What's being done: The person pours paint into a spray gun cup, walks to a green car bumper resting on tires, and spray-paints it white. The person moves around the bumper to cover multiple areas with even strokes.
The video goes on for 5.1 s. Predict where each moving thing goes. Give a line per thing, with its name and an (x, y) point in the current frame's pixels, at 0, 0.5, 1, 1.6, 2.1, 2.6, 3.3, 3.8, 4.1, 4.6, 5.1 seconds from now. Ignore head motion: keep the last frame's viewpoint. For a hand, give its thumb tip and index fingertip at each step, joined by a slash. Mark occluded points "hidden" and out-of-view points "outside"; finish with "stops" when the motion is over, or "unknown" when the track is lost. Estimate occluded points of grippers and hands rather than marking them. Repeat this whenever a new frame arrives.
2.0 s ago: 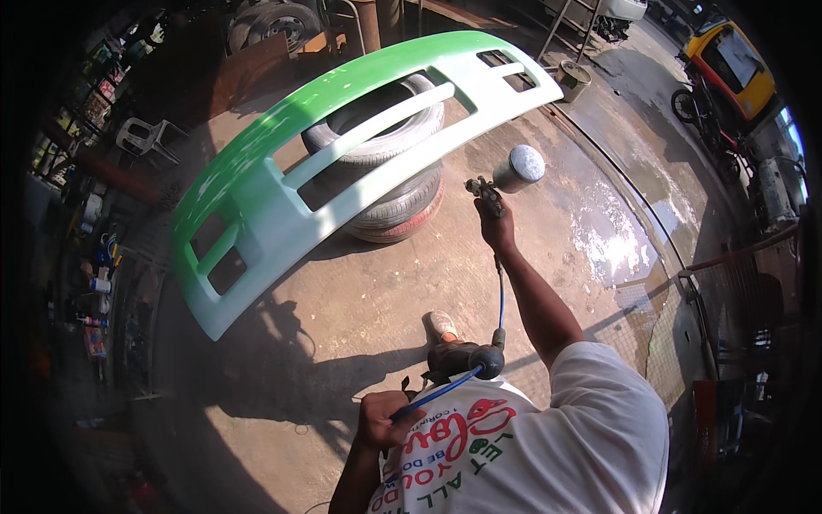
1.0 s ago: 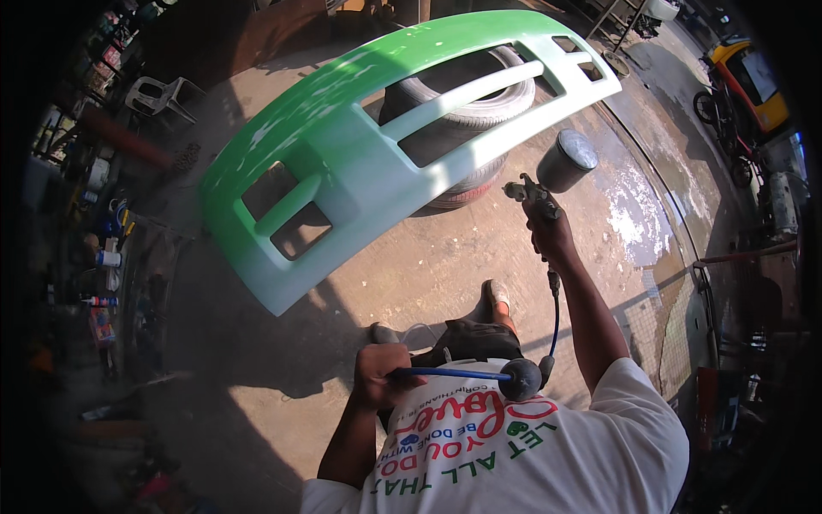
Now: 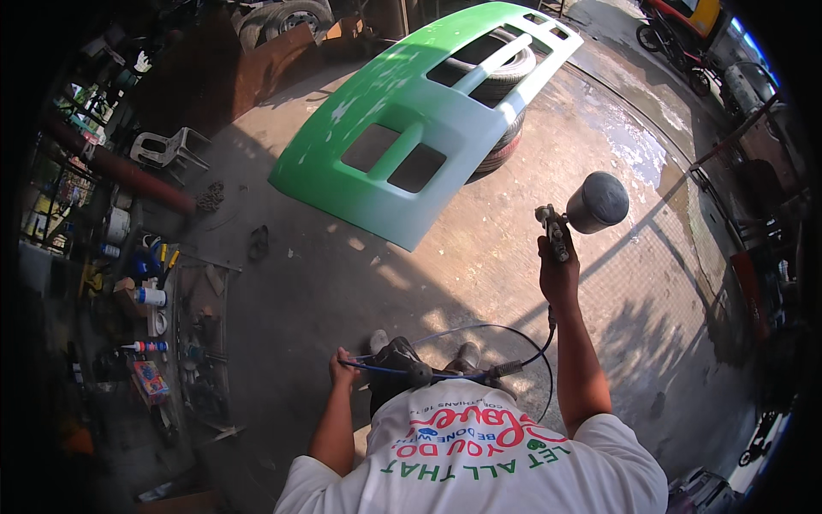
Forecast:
metal spray gun with paint cup: (563, 226) (400, 333) (250, 264) (265, 239) (340, 299) (240, 229) (253, 224) (271, 219) (239, 192) (267, 200) (236, 169)
blue air hose with round filter: (421, 374) (246, 365) (192, 370) (182, 313) (208, 284) (194, 235) (197, 222) (204, 225) (195, 220) (198, 223) (188, 210)
left hand: (339, 344)/(349, 353) (177, 314)/(186, 311) (155, 318)/(162, 320) (158, 252)/(165, 257) (181, 213)/(184, 221) (181, 172)/(182, 179) (195, 161)/(197, 166) (199, 165)/(204, 177) (201, 153)/(207, 168) (198, 158)/(202, 172) (187, 151)/(193, 164)
right hand: (542, 240)/(556, 219) (382, 328)/(404, 326) (239, 272)/(251, 261) (252, 239)/(265, 234) (326, 283)/(343, 291) (230, 221)/(245, 223) (245, 214)/(259, 221) (264, 205)/(280, 215) (229, 190)/(243, 190) (259, 190)/(275, 196) (225, 167)/(241, 168)

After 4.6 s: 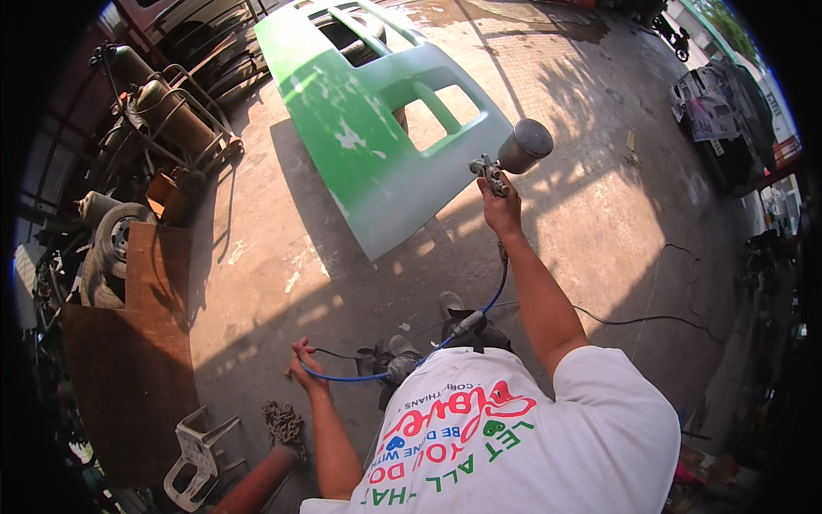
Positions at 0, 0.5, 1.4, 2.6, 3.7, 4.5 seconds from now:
metal spray gun with paint cup: (497, 171) (395, 235) (212, 203) (218, 204) (285, 251) (295, 277)
blue air hose with round filter: (399, 370) (366, 389) (212, 335) (159, 240) (280, 219) (222, 267)
left hand: (293, 343)/(312, 352) (264, 367)/(285, 369) (220, 277)/(225, 278) (163, 186)/(169, 188) (315, 155)/(336, 159) (223, 204)/(217, 211)
right hand: (478, 179)/(489, 169) (383, 252)/(389, 235) (201, 212)/(213, 196) (212, 197)/(217, 200) (273, 251)/(274, 253) (287, 272)/(288, 271)

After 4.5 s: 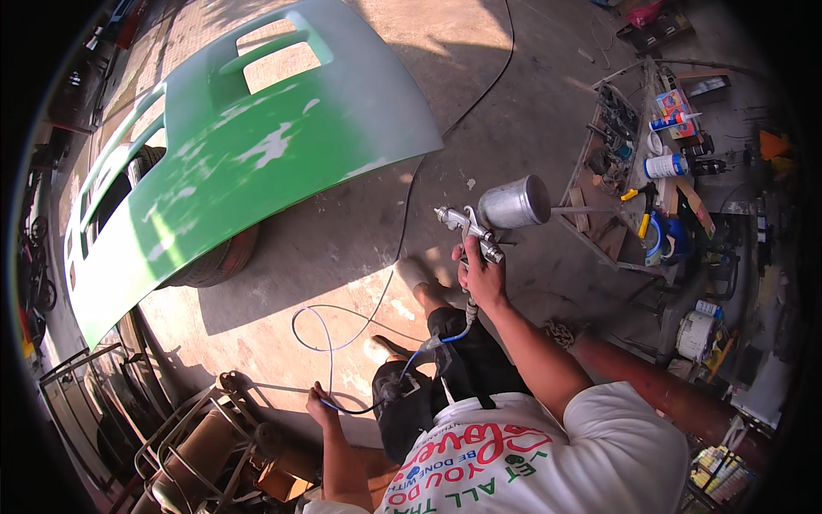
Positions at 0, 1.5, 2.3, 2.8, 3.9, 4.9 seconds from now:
metal spray gun with paint cup: (477, 226) (156, 366) (115, 380) (111, 375) (86, 373) (136, 384)
blue air hose with round filter: (402, 385) (245, 466) (166, 469) (149, 451) (125, 424) (142, 383)
left hand: (313, 382)/(321, 393) (204, 464)/(201, 459) (148, 450)/(153, 442) (129, 433)/(138, 430) (110, 415)/(115, 414) (105, 365)/(116, 374)
right hand: (467, 238)/(461, 241) (157, 378)/(152, 359) (119, 390)/(113, 377) (116, 386)/(109, 372) (88, 381)/(87, 371) (133, 388)/(138, 380)

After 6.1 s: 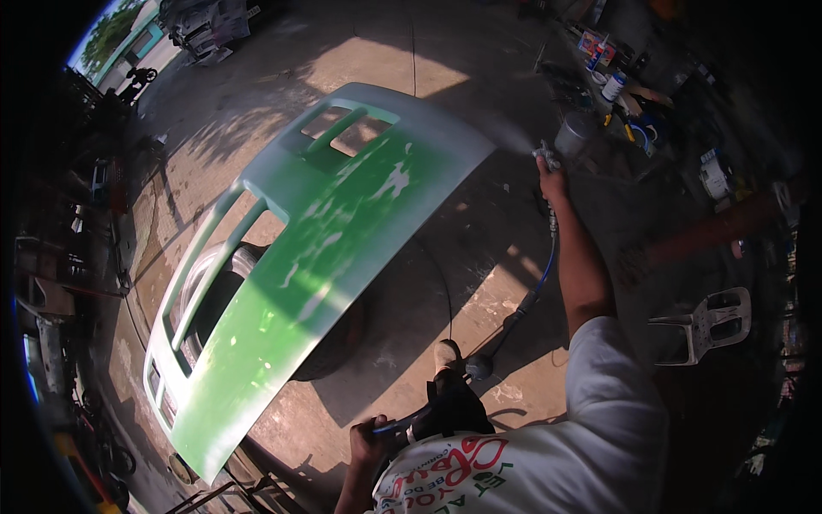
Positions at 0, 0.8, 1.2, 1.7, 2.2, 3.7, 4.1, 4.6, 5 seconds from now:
metal spray gun with paint cup: (551, 154) (300, 398) (228, 452) (193, 478) (175, 482) (348, 321) (382, 252) (229, 392) (190, 423)
blue air hose with round filter: (477, 368) (392, 507) outside (286, 511) outside (373, 487) (383, 480) (341, 495) (329, 503)
left hand: (381, 416)/(384, 432) (321, 450)/(337, 436) (278, 476)/(289, 476) (237, 500)/(240, 491) outside (353, 418)/(363, 413) (309, 449)/(320, 442) (278, 494)/(291, 488) (274, 504)/(288, 498)
right hand: (537, 156)/(544, 170) (299, 410)/(319, 416) (230, 460)/(244, 460) (196, 487)/(202, 481) (177, 488)/(183, 485) (337, 336)/(349, 341) (363, 270)/(376, 275) (225, 405)/(235, 402) (191, 434)/(201, 431)

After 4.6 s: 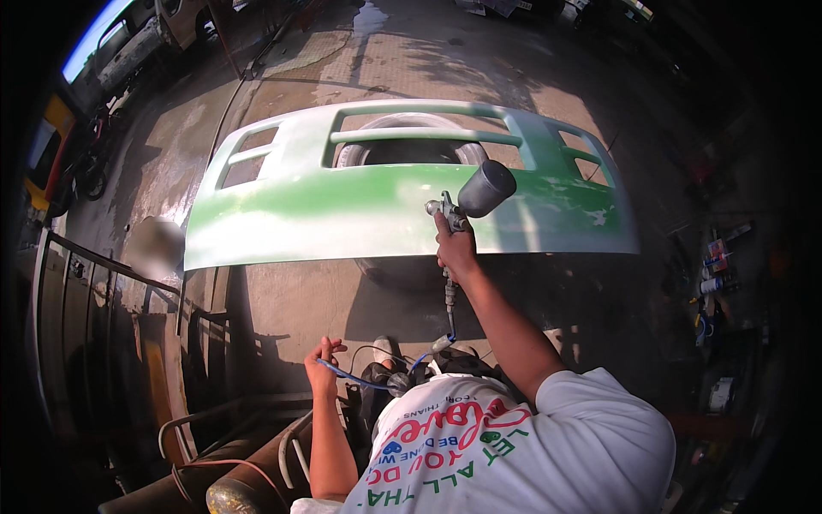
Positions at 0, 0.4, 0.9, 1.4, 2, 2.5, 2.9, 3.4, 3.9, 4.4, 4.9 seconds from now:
metal spray gun with paint cup: (455, 211) (356, 190) (538, 191) (635, 213) (633, 190) (640, 185) (631, 169) (622, 143) (608, 135) (555, 113) (515, 110)
blue air hose with round filter: (398, 384) (372, 385) (429, 364) (546, 347) (577, 348) (602, 313) (606, 306) (612, 292) (613, 281) (574, 288) (460, 291)
left hand: (325, 335)/(339, 341) (297, 343)/(314, 349) (350, 304)/(367, 312) (475, 294)/(494, 300) (513, 302)/(528, 318) (550, 292)/(566, 304) (560, 290)/(575, 298) (566, 296)/(578, 300) (569, 304)/(576, 301) (499, 334)/(512, 324) (336, 350)/(371, 341)
right hand: (436, 215)/(440, 222) (342, 198)/(345, 208) (523, 195)/(523, 206) (628, 215)/(624, 224) (629, 192)/(626, 197) (633, 183)/(635, 185) (626, 169)/(622, 176) (616, 144)/(613, 149) (600, 138)/(602, 138) (548, 117)/(547, 123) (504, 110)/(507, 116)

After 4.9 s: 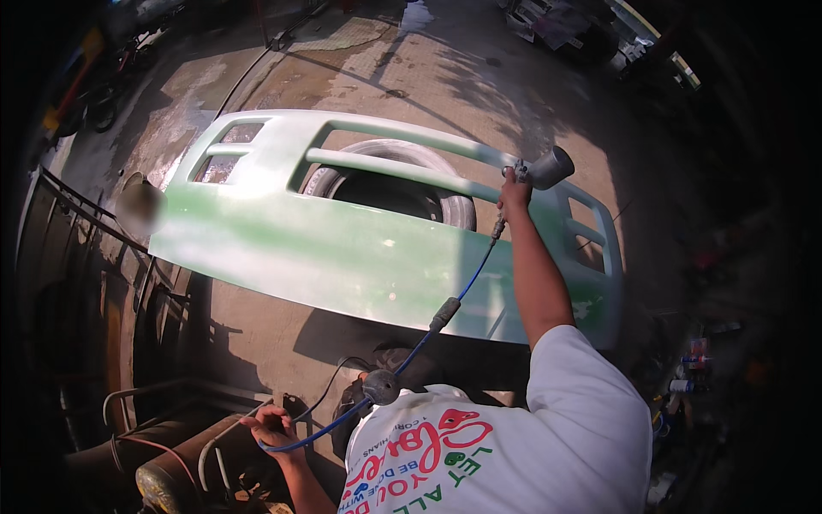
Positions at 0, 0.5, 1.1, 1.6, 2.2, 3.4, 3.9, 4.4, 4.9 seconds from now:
metal spray gun with paint cup: (524, 172) (394, 131) (303, 111) (205, 126) (173, 163) (125, 214) (157, 147) (139, 208) (171, 157)
blue air hose with round filter: (380, 387) (292, 374) (171, 340) (121, 295) (105, 292) (129, 305) (120, 308) (129, 317) (138, 314)
left hand: (239, 418)/(277, 412) (168, 382)/(204, 377) (107, 300)/(135, 307) (91, 257)/(110, 272) (88, 246)/(102, 265) (129, 259)/(137, 265) (115, 267)/(128, 287) (121, 271)/(132, 295) (110, 278)/(133, 304)
right hand: (510, 168)/(513, 176) (376, 131)/(380, 144) (281, 117)/(294, 120) (196, 132)/(203, 140) (163, 174)/(175, 171) (119, 222)/(128, 223) (147, 162)/(163, 152) (131, 218)/(145, 215) (158, 174)/(174, 157)

